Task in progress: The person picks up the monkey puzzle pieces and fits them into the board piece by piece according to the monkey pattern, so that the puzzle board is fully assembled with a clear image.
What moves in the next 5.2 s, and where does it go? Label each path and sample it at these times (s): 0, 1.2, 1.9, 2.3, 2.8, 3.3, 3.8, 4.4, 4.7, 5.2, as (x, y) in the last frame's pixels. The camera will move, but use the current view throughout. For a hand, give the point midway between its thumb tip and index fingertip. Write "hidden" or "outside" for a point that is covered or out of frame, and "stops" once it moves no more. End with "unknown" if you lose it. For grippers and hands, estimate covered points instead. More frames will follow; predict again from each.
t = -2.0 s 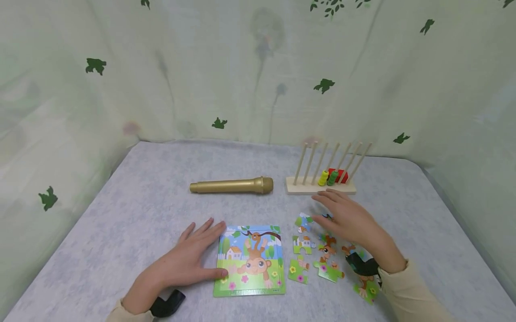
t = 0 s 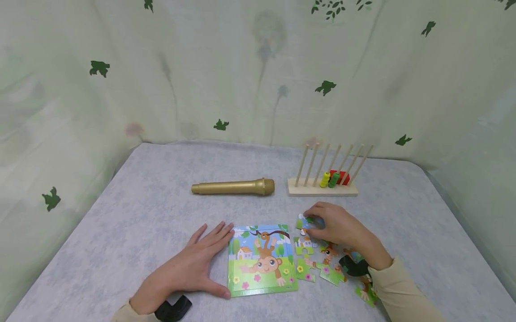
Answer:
puzzle piece with cloud and leaves: (306, 222) (274, 220) (255, 233) (250, 236) (247, 238) stops
right hand: (298, 225) (268, 221) (252, 234) (245, 238) (242, 241) (238, 241) (239, 242) (245, 239) (252, 235) (261, 234)

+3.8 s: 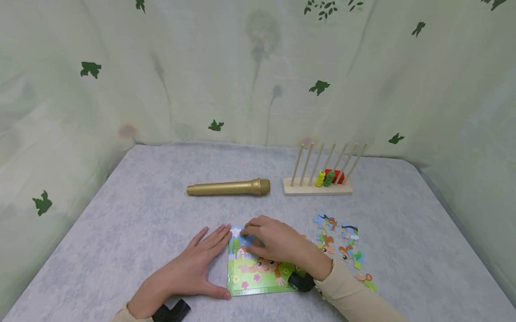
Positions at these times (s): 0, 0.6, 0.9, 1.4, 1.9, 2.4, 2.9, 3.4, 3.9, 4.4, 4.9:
right hand: (236, 242) (242, 239) (248, 235) (258, 234) (270, 229) (282, 221) (293, 217) (301, 216) (309, 218) stops

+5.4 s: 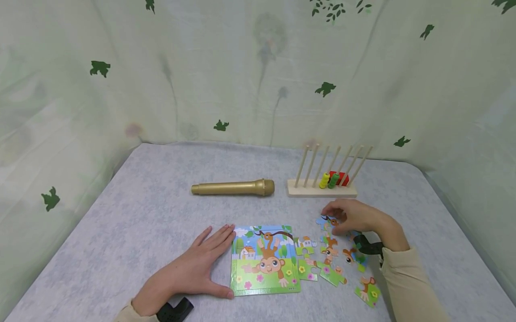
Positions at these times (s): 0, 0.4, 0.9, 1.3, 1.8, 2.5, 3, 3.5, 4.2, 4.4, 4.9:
puzzle piece with monkey tail: (327, 223) (327, 223) (325, 221) (324, 219) (320, 215) (307, 213) (296, 220) (285, 225) (272, 234) (268, 236) (264, 239)
right hand: (319, 224) (317, 223) (315, 221) (314, 219) (311, 215) (298, 213) (287, 219) (279, 225) (266, 233) (263, 235) (257, 239)

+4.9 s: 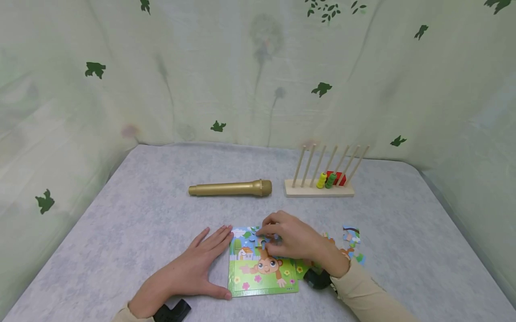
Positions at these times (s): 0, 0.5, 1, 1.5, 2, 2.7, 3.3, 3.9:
right hand: (255, 240) (253, 242) (251, 243) (251, 243) (252, 240) (267, 232) (287, 230) (306, 233)

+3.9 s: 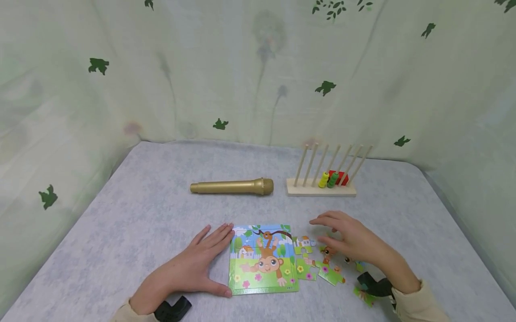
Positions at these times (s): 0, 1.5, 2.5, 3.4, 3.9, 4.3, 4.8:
puzzle piece with dark branch: (353, 235) (353, 235) (352, 235) (347, 234) (341, 228) (330, 226) (318, 226)
right hand: (308, 232) (335, 232) (341, 235) (338, 232) (332, 226) (322, 224) (310, 223)

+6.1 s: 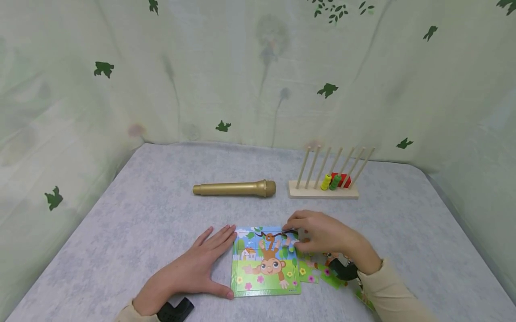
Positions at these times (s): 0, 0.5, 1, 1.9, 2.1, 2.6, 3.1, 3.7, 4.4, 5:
right hand: (282, 237) (275, 240) (273, 239) (272, 239) (275, 239) (287, 240) (292, 244) stops

